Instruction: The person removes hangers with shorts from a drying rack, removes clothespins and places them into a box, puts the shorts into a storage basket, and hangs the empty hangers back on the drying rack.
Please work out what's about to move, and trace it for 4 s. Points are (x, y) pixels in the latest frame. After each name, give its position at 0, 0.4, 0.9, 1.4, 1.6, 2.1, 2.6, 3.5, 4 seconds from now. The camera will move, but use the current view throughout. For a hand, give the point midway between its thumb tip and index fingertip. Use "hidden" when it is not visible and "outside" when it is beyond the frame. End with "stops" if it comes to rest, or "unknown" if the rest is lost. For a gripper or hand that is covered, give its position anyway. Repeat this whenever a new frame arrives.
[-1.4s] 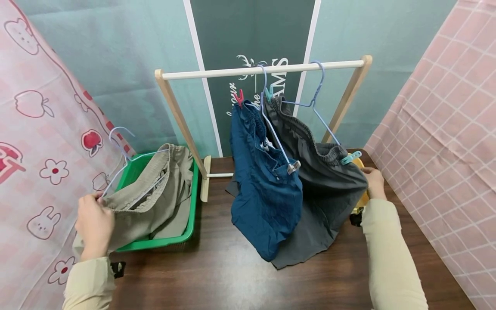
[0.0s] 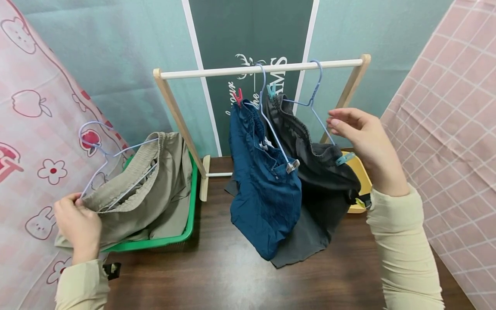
khaki shorts: (143, 198) (139, 199) (136, 200) (135, 201) (134, 204) (139, 208) (146, 209) (155, 209) (154, 208)
light blue wire hanger: (108, 159) (97, 163) (96, 166) (97, 169) (96, 173) (116, 173) (135, 174) (147, 173) (140, 173)
left hand: (75, 198) (64, 200) (56, 204) (63, 202) (59, 205) (78, 199) (95, 198) (114, 192) (112, 191)
right hand: (336, 117) (295, 133) (271, 144) (240, 156) (234, 163) (221, 168) (205, 170) (205, 181) (200, 175)

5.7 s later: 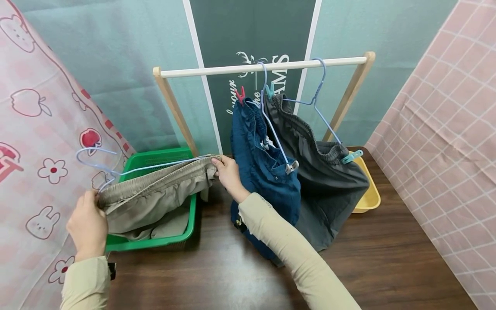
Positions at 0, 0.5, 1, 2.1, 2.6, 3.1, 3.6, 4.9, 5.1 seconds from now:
khaki shorts: (152, 199) (152, 200) (151, 201) (145, 211) (150, 211) (153, 210) stops
light blue wire hanger: (116, 175) (114, 176) (109, 176) (93, 174) (104, 170) (107, 164) (118, 161) (98, 148) (94, 147)
left hand: (94, 196) (95, 196) (90, 200) (78, 203) (91, 201) (104, 198) (115, 191) (110, 181) (107, 180)
right hand: (214, 159) (214, 159) (208, 163) (187, 192) (175, 209) (177, 218) (182, 219) (201, 178) (207, 163)

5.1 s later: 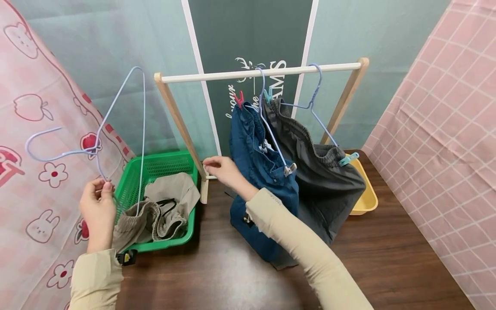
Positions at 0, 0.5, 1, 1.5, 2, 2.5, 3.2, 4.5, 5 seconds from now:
light blue wire hanger: (95, 151) (91, 150) (84, 149) (82, 152) (83, 155) (85, 155) (118, 149) (249, 129) (279, 114)
left hand: (108, 182) (103, 181) (98, 181) (94, 183) (94, 185) (94, 186) (117, 180) (230, 164) (266, 151)
right hand: (207, 166) (229, 135) (277, 98) (365, 71) (359, 82) (359, 84) (353, 84) stops

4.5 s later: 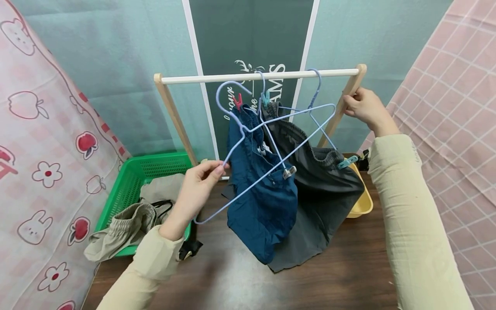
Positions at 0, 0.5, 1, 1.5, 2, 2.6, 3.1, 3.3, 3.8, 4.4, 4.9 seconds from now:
light blue wire hanger: (248, 132) (277, 117) (308, 109) (318, 109) (338, 98) (344, 100) (332, 100) (331, 100) (336, 98) (348, 97) (349, 96)
left hand: (229, 167) (265, 154) (299, 146) (326, 138) (351, 132) (360, 124) (356, 120) (355, 117) (360, 116) (365, 118) (356, 114)

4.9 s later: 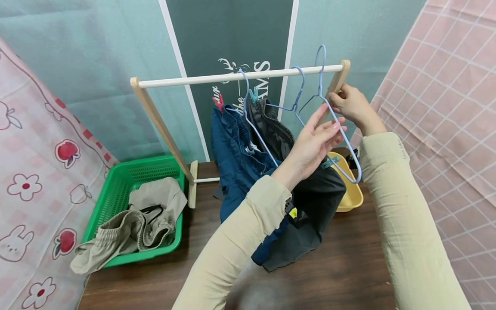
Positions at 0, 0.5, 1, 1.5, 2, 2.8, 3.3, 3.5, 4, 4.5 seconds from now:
light blue wire hanger: (322, 97) (333, 102) (318, 107) stops
dark gray shorts: (310, 200) (310, 200) (310, 200) (310, 200) (300, 198) (285, 198) (274, 200) (268, 201) (265, 196) (262, 194)
blue wire hanger with teal clothespins: (295, 108) (295, 108) (295, 108) (295, 108) (293, 109) (290, 110) (286, 110) (285, 110) (282, 109) (272, 108)
left hand: (339, 112) (325, 121) (308, 142) (317, 148) (319, 154) (301, 156) (288, 153) (284, 153) (278, 144) (273, 139)

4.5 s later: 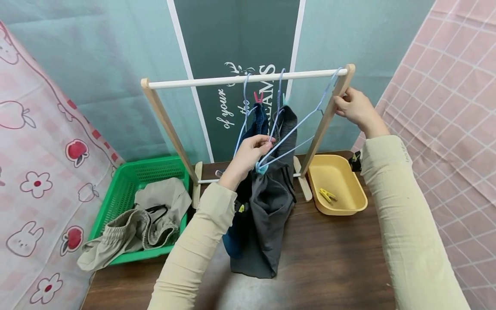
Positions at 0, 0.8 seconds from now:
dark gray shorts: (270, 195) (267, 183)
blue wire hanger with teal clothespins: (278, 110) (265, 103)
left hand: (279, 141) (267, 135)

